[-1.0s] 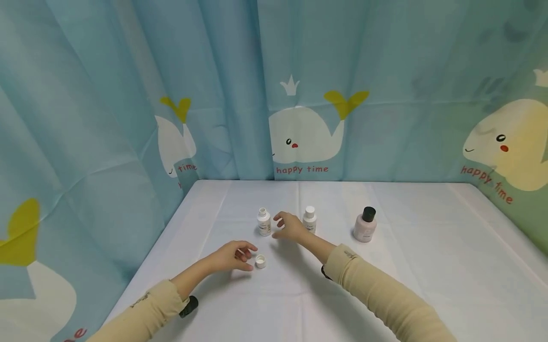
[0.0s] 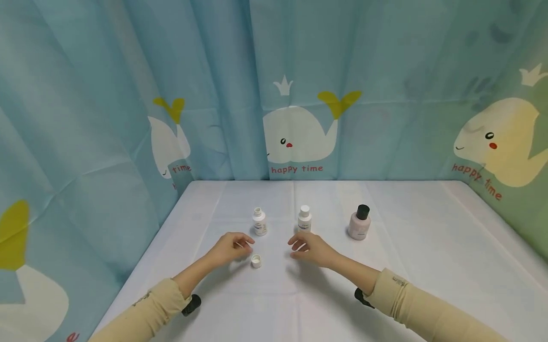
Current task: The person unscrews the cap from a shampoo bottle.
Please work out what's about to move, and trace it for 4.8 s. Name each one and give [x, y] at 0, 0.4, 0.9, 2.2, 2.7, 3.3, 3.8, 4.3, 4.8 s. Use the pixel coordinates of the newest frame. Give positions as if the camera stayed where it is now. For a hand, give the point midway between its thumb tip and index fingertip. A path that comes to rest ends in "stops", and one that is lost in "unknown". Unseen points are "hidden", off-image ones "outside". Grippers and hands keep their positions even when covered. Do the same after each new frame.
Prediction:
left hand: [251, 249] [251, 245] [261, 235] [302, 204] [308, 201] [308, 208] stops
right hand: [291, 251] [310, 253] [329, 248] [326, 223] [318, 217] [309, 220] [303, 221] stops

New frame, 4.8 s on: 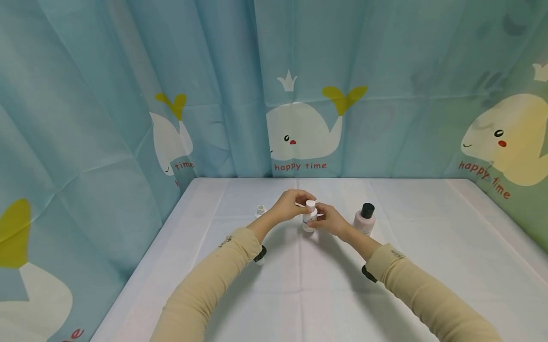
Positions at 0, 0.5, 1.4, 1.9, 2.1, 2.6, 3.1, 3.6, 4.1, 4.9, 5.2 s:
small white shampoo bottle: [310, 219] [310, 215] [319, 217] [322, 222] [323, 223] [324, 231] [324, 232] [323, 224] [324, 215] [322, 217] [324, 222]
left hand: [314, 205] [314, 202] [315, 202] [315, 205] [314, 205] [315, 207] [315, 208] [313, 205] [312, 204] [311, 194] [311, 208]
right hand: [307, 216] [308, 214] [316, 217] [318, 220] [319, 222] [318, 230] [318, 229] [317, 223] [317, 216] [317, 218] [318, 222]

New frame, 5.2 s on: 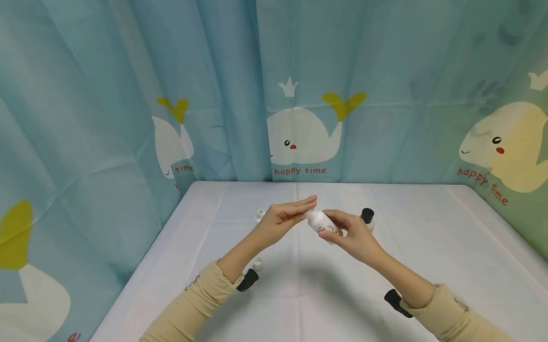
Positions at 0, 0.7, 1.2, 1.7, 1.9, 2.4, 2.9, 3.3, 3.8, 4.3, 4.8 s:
small white shampoo bottle: [324, 226] [325, 227] [314, 229] [320, 231] [320, 232] [323, 233] [317, 236] stops
white screw cap: [311, 214] [305, 215] [297, 214] [302, 218] stops
left hand: [311, 212] [309, 218] [299, 218] [300, 212] [302, 219] [308, 221] [304, 211] [305, 203] [304, 221] [303, 222] [308, 213]
right hand: [318, 225] [318, 227] [309, 230] [311, 230] [313, 231] [316, 232] [310, 234] [314, 233] stops

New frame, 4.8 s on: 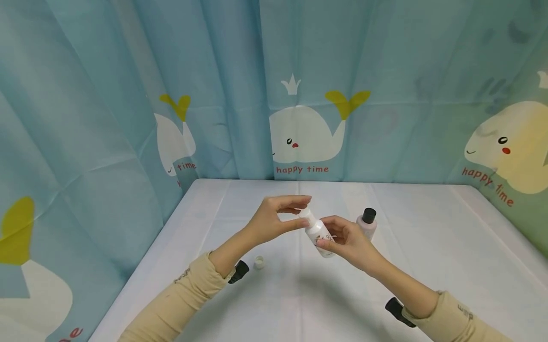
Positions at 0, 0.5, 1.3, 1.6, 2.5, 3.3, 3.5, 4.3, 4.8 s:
left hand: [310, 213] [307, 224] [310, 222] [312, 211] [309, 222] [313, 221] [313, 221] [310, 225] [310, 225]

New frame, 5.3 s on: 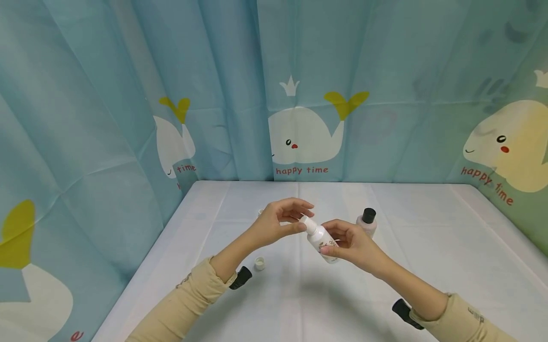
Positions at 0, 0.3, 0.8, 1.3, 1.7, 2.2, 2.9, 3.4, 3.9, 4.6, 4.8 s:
small white shampoo bottle: [324, 242] [325, 243] [326, 244] [325, 245] [325, 245] [325, 245] [327, 244] [331, 241] [334, 235] stops
white screw cap: [307, 223] [308, 224] [308, 226] [306, 227] [305, 225] [306, 227] [303, 222] [300, 217] [294, 217] [292, 227] [295, 233]
left hand: [313, 219] [307, 224] [309, 225] [308, 228] [307, 227] [305, 225] [302, 221] [299, 216] [297, 218] [296, 232] [299, 238]
right hand: [319, 242] [320, 241] [320, 243] [319, 244] [320, 245] [320, 246] [320, 243] [326, 240] [329, 233] stops

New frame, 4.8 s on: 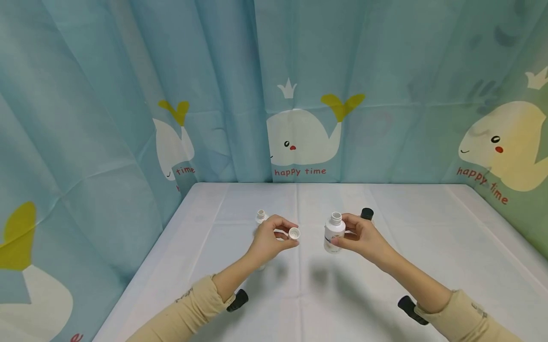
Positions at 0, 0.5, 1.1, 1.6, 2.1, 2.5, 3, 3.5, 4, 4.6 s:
small white shampoo bottle: [334, 235] [332, 238] [326, 237] [320, 232] [313, 227] [310, 225] stops
white screw cap: [294, 233] [300, 248] [305, 262] [310, 266] stops
left hand: [297, 238] [303, 253] [307, 266] [311, 271] [313, 269] [317, 268] [316, 270] [314, 269] stops
right hand: [331, 233] [330, 238] [323, 238] [318, 233] [311, 227] [308, 222] stops

